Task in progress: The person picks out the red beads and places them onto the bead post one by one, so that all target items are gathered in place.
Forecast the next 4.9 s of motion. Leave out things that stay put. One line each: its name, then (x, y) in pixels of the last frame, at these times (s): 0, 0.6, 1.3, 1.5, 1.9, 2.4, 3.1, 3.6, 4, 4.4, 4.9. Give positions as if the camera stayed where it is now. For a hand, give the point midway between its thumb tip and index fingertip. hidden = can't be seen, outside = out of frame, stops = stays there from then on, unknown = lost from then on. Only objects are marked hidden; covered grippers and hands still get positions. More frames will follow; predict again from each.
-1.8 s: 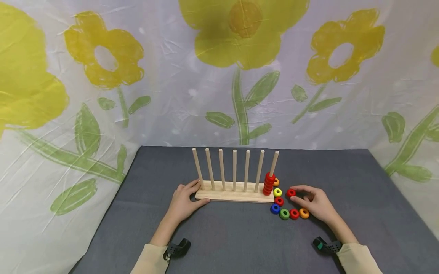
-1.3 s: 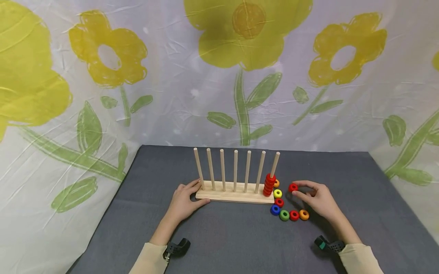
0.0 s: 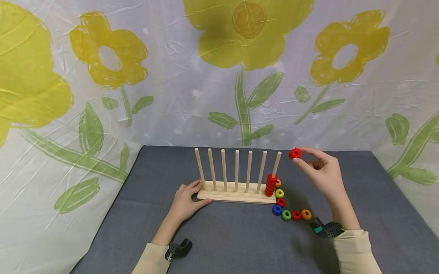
red bead: (295, 154) (295, 149) (290, 149) (284, 151) (282, 151) (280, 153) (279, 154) (279, 154) (279, 155) (279, 154) (274, 173)
right hand: (289, 155) (290, 150) (284, 151) (277, 152) (275, 152) (273, 154) stops

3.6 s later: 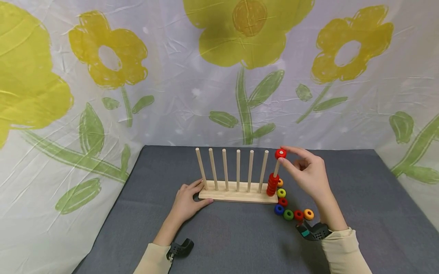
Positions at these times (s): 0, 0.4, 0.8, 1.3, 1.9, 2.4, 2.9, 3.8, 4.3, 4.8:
red bead: (281, 154) (280, 154) (281, 154) (275, 173) stops
right hand: (274, 155) (274, 155) (274, 155) (273, 155) (273, 155) (297, 158) (311, 176) (284, 195) (281, 199) (278, 202)

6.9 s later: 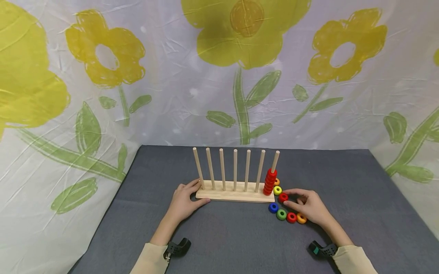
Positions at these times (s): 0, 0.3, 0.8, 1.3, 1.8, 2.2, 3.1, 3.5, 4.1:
red bead: (283, 198) (285, 196) (286, 195) (286, 186) (287, 172) (287, 163) (288, 148) (285, 150) (278, 151)
right hand: (277, 197) (278, 196) (278, 194) (279, 187) (281, 173) (281, 164) (283, 149) (280, 151) (273, 153)

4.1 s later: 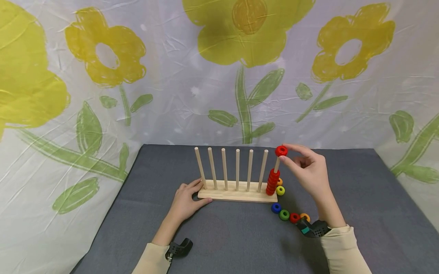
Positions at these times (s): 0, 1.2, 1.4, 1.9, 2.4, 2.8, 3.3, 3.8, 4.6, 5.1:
red bead: (281, 151) (280, 153) (280, 153) (280, 154) (280, 153) (280, 154) (276, 168) stops
right hand: (275, 153) (274, 156) (274, 155) (274, 156) (274, 155) (273, 156) (273, 156) (275, 156) (306, 186) (302, 223)

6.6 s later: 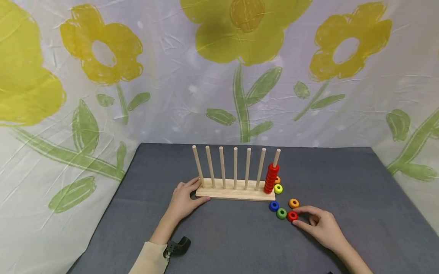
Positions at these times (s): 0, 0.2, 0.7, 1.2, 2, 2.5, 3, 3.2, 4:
red bead: (292, 216) (292, 216) (293, 216) (294, 216) (290, 189) (289, 168) (289, 153) (286, 149) (278, 150)
right hand: (285, 216) (285, 215) (286, 215) (287, 215) (284, 189) (283, 168) (284, 154) (281, 150) (273, 151)

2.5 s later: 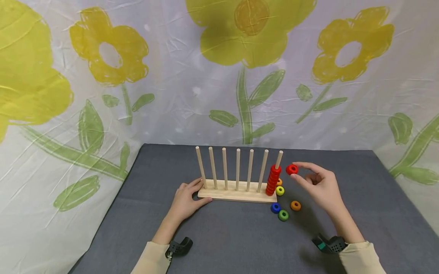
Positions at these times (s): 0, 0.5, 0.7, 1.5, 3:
red bead: (292, 169) (292, 155) (290, 151) (281, 152) hidden
right hand: (286, 170) (287, 156) (284, 152) (276, 153) unknown

